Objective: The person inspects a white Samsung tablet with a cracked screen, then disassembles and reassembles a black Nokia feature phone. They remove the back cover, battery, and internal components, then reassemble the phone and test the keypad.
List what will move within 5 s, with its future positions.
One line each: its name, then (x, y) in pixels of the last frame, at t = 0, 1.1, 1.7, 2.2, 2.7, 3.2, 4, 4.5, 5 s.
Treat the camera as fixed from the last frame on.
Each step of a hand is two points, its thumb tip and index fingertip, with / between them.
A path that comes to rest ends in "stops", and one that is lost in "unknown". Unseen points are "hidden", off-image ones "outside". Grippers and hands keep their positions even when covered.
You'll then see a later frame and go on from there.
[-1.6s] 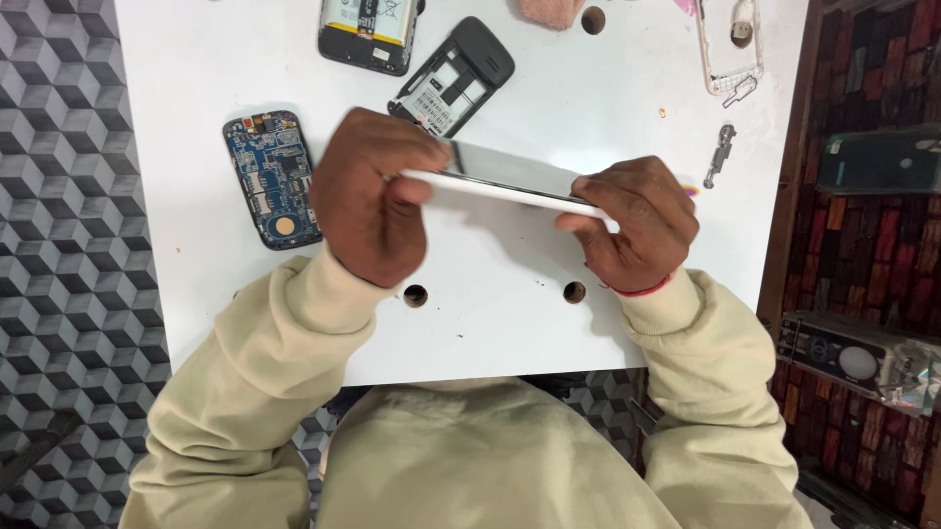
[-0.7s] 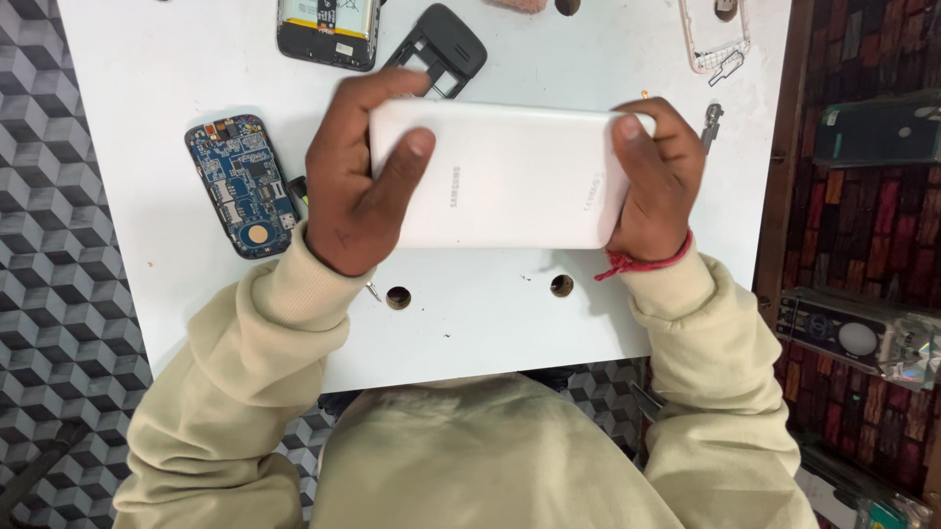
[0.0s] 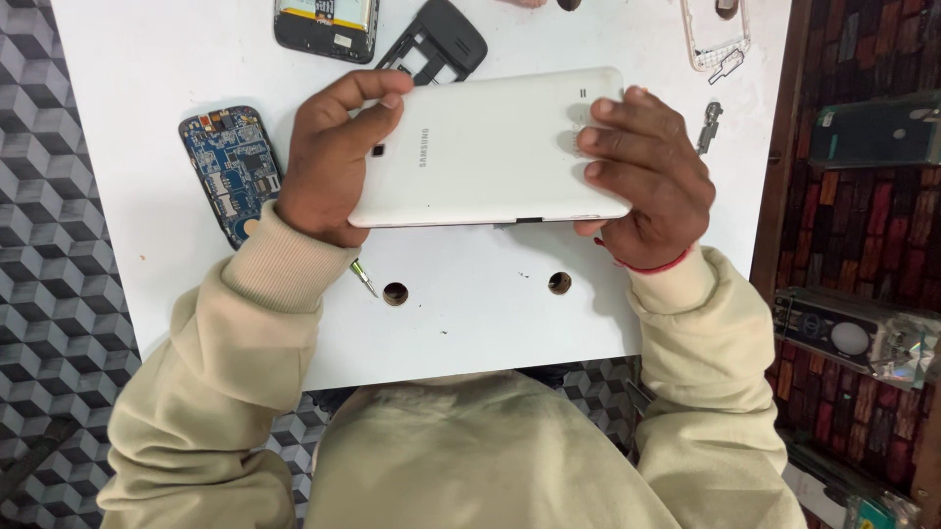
white Samsung tablet with cracked screen: (491, 150) (539, 157) (516, 166) (512, 182) (505, 183) (510, 193) (490, 205) (491, 212) (523, 199)
left hand: (396, 103)/(410, 91) (443, 178)/(430, 139) (401, 160)/(383, 138) (465, 227)/(446, 176) (453, 193)/(435, 178) (473, 209)/(457, 185) (461, 220)/(470, 210) (462, 235)/(481, 219) (465, 227)/(428, 176)
right hand: (560, 226)/(589, 169) (648, 177)/(652, 142) (575, 190)/(592, 150) (575, 186)/(593, 162) (561, 195)/(577, 160) (584, 256)/(598, 213) (524, 256)/(557, 219) (540, 254)/(564, 234) (599, 225)/(615, 189)

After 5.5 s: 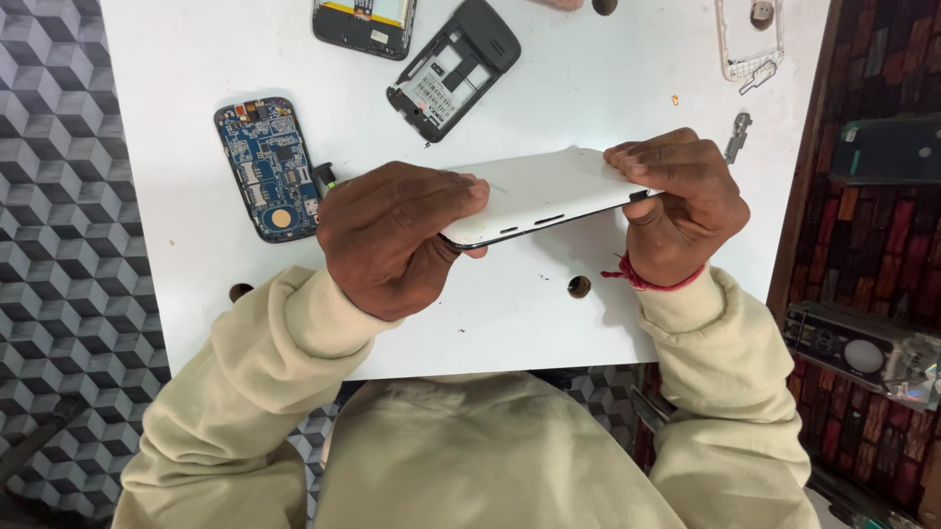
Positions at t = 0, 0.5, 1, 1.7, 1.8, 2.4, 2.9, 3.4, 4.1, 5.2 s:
white Samsung tablet with cracked screen: (541, 191) (549, 203) (538, 206) (535, 208) (520, 193) (509, 219) (496, 208) (496, 212) (528, 192) (517, 208)
left hand: (494, 229)/(476, 188) (514, 237)/(512, 223) (517, 250)/(527, 239) (536, 264)/(517, 232) (514, 238)/(526, 232) (525, 242)/(530, 227) (524, 239)/(530, 238) (537, 270)/(549, 248) (504, 207)/(491, 185) (504, 220)/(512, 210)
right hand: (627, 207)/(634, 171) (479, 312)/(525, 259) (498, 287)/(536, 281) (559, 327)/(591, 220) (511, 300)/(546, 236) (560, 300)/(587, 253) (502, 298)/(532, 263) (541, 309)/(572, 270) (526, 223)/(578, 173) (541, 193)/(522, 186)

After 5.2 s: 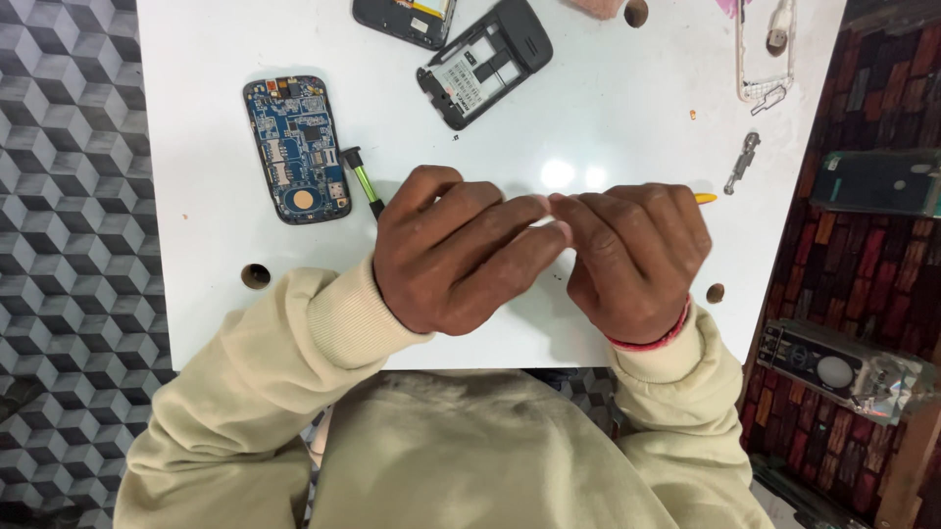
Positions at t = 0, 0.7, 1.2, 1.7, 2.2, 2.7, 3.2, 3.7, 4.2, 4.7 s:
white Samsung tablet with cracked screen: (556, 215) (571, 220) (584, 231) (623, 218) (610, 230) (587, 230) (567, 234) (552, 241) (607, 236) (588, 221)
left hand: (547, 226)/(559, 216) (543, 230)/(562, 201) (572, 258)/(574, 198) (557, 258)/(554, 212) (536, 235)/(567, 224) (542, 251)/(567, 226) (571, 270)/(591, 260) (573, 312)/(597, 292) (566, 252)/(567, 221) (555, 229)/(553, 210)
right hand: (574, 203)/(558, 194) (527, 228)/(574, 200) (552, 247)/(596, 223) (680, 227)/(698, 210) (638, 317)/(670, 281) (682, 284)/(694, 241) (564, 319)/(605, 297) (564, 350)/(599, 338) (739, 292)/(752, 263) (592, 263)/(638, 228)

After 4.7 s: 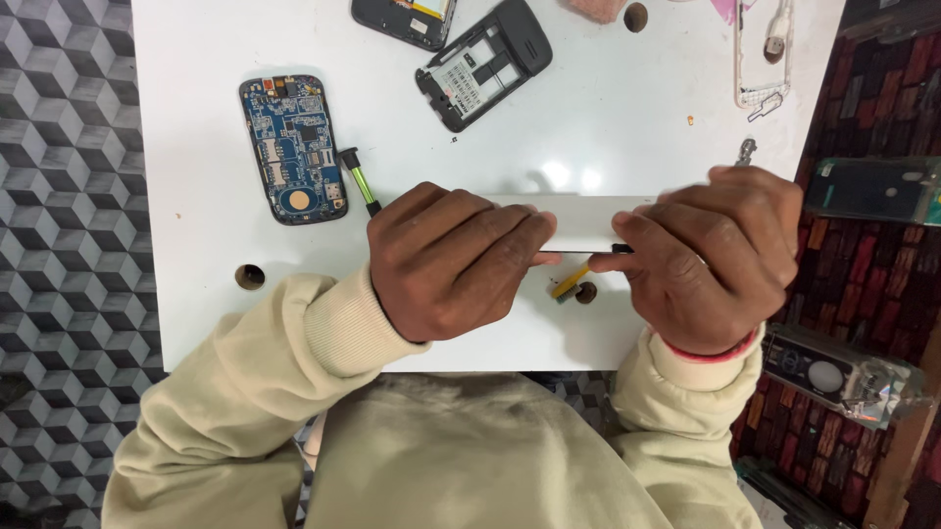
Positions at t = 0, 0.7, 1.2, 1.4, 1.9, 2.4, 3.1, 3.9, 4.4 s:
white Samsung tablet with cracked screen: (582, 222) (621, 205) (637, 101) (569, 117) (519, 147) (625, 142) (590, 132) (522, 177) (497, 177)
left hand: (549, 230)/(546, 211) (542, 240)/(521, 204) (494, 149)/(499, 120) (470, 130)/(463, 103) (447, 103)/(442, 65) (516, 186)/(517, 164) (499, 152)/(496, 134) (536, 209)/(562, 147) (437, 142)/(539, 131)
right hand: (586, 264)/(634, 229) (643, 232)/(691, 199) (744, 132)/(725, 129) (658, 156)/(637, 144) (555, 217)/(556, 188) (616, 181)/(637, 152) (592, 174)/(611, 151) (466, 299)/(503, 257) (595, 227)/(629, 199)

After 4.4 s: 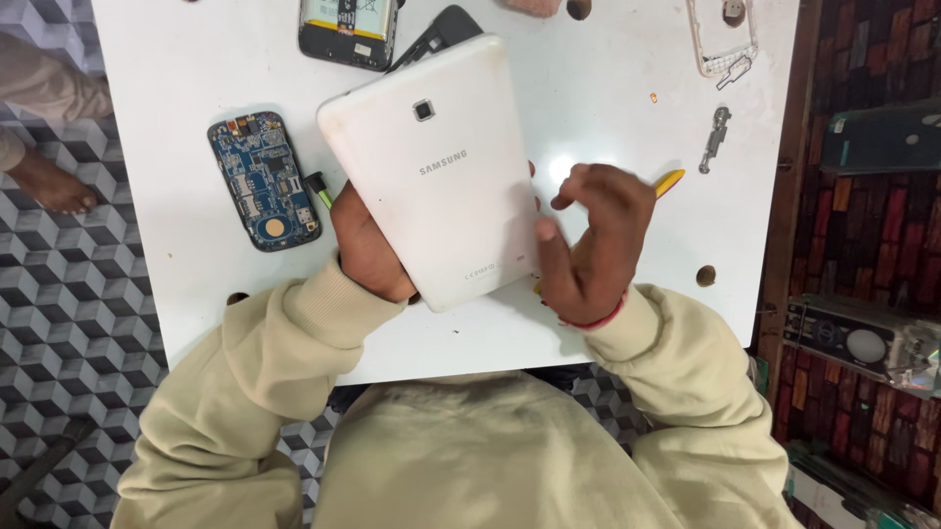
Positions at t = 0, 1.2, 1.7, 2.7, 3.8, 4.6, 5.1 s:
white Samsung tablet with cracked screen: (445, 179) (453, 187) (450, 152) (428, 180) (602, 42) (595, 22) (587, 30)
black Nokia phone housing frame: (438, 41) (438, 41) (438, 41) (438, 41) (438, 41) (463, 146) (454, 167)
left hand: (381, 155)/(480, 131) (330, 136)/(409, 131) (317, 158)/(413, 104) (329, 137)/(403, 125) (478, 191)/(473, 174) (469, 189)/(476, 165) (472, 205)/(462, 135)
right hand: (550, 215)/(571, 184) (513, 277)/(559, 208) (445, 318)/(453, 266) (492, 261)/(490, 230) (633, 90)/(610, 97) (598, 112)/(635, 42) (581, 123)/(625, 61)

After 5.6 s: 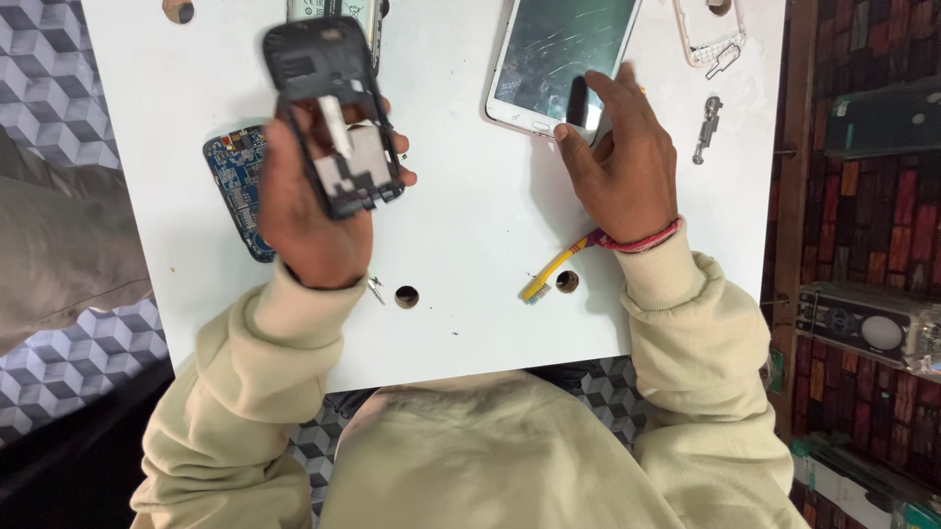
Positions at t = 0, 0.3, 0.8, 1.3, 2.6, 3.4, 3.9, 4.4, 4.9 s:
black Nokia phone housing frame: (335, 118) (413, 154) (513, 201) (513, 188) (550, 191) (559, 151) (549, 158) (579, 178) (550, 185)
feature phone body with blue circuit board: (247, 191) (247, 191) (247, 191) (252, 205) (463, 227) (479, 209) stops
left hand: (266, 135)/(336, 83) (437, 168)/(428, 143) (380, 153)/(359, 130) (288, 200)/(201, 142) (481, 218)/(485, 174) (458, 194)/(481, 141) (458, 193)/(485, 144) (458, 195)/(484, 144) (449, 191)/(479, 141)
right hand: (562, 128)/(592, 71) (563, 133)/(590, 78) (546, 153)/(544, 133) (556, 144)/(553, 108) (592, 127)/(580, 104) (606, 153)/(636, 127) (599, 163)/(623, 134) (634, 160)/(653, 143) (621, 181)/(634, 182)

